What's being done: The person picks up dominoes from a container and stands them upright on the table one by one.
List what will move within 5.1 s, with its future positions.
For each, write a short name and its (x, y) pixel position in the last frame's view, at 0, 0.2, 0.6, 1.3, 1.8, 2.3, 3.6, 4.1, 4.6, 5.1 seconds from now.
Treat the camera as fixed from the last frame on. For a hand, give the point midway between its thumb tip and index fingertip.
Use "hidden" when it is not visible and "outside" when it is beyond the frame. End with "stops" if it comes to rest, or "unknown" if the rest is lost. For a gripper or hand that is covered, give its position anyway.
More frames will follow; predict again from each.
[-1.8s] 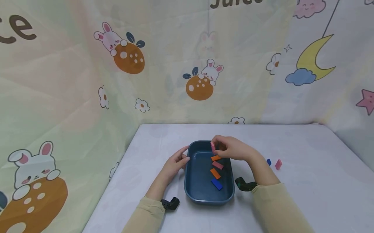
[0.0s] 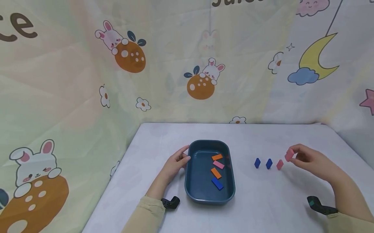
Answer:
pink domino: (289, 155) (291, 159) (290, 164) (290, 165) stops
right hand: (291, 158) (293, 162) (292, 166) (291, 168) (291, 169) (291, 168) (269, 155) (232, 151) (209, 156) (206, 161)

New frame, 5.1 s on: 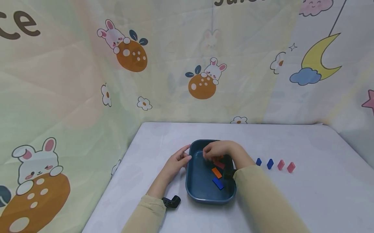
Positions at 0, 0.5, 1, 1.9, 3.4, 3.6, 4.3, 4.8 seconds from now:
orange domino: (217, 159) hidden hidden (205, 157) (213, 147) (216, 147) (233, 155) (253, 167)
right hand: (207, 160) (202, 162) (204, 159) (206, 160) (214, 147) (217, 148) (236, 155) (256, 168)

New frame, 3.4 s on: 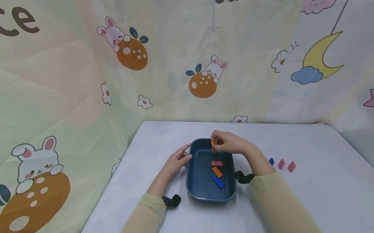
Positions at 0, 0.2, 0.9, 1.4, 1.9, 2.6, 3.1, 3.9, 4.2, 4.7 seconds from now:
orange domino: (213, 146) (216, 146) (234, 154) (254, 166) (262, 172) (264, 175) stops
right hand: (214, 146) (218, 147) (237, 154) (257, 167) (266, 173) (268, 177) (268, 177) (267, 175) (267, 172) (250, 163)

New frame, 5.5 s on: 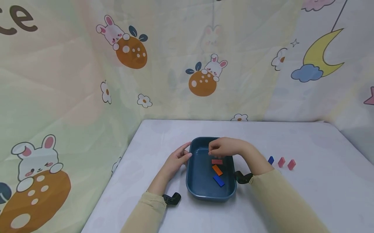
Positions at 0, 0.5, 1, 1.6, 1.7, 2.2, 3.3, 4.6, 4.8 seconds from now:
pink domino: (217, 162) (217, 162) (213, 162) (209, 160) (209, 160) (206, 158) (223, 145) (260, 157) (267, 158)
right hand: (212, 156) (209, 162) (205, 159) (209, 163) (208, 163) (207, 160) (223, 146) (263, 158) (270, 160)

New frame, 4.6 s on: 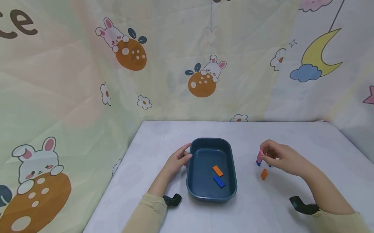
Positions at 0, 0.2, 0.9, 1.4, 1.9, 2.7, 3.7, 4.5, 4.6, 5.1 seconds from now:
pink domino: (260, 157) (267, 158) (279, 170) (277, 175) stops
right hand: (262, 158) (270, 160) (282, 170) (280, 176) (280, 177) (279, 178) (273, 164) (234, 152) (230, 152) (215, 154)

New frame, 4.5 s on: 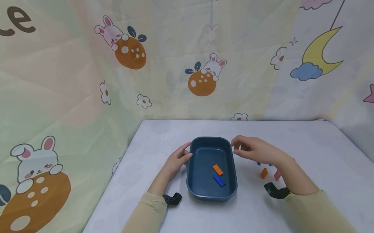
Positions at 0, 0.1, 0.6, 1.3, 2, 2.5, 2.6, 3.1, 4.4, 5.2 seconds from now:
orange domino: (218, 170) (218, 170) (218, 170) (218, 170) (217, 171) (217, 172) (216, 171) (208, 166) (224, 153) (285, 163)
right hand: (234, 151) (230, 151) (215, 153) (212, 161) (212, 171) (212, 170) (211, 169) (203, 164) (227, 151) (290, 162)

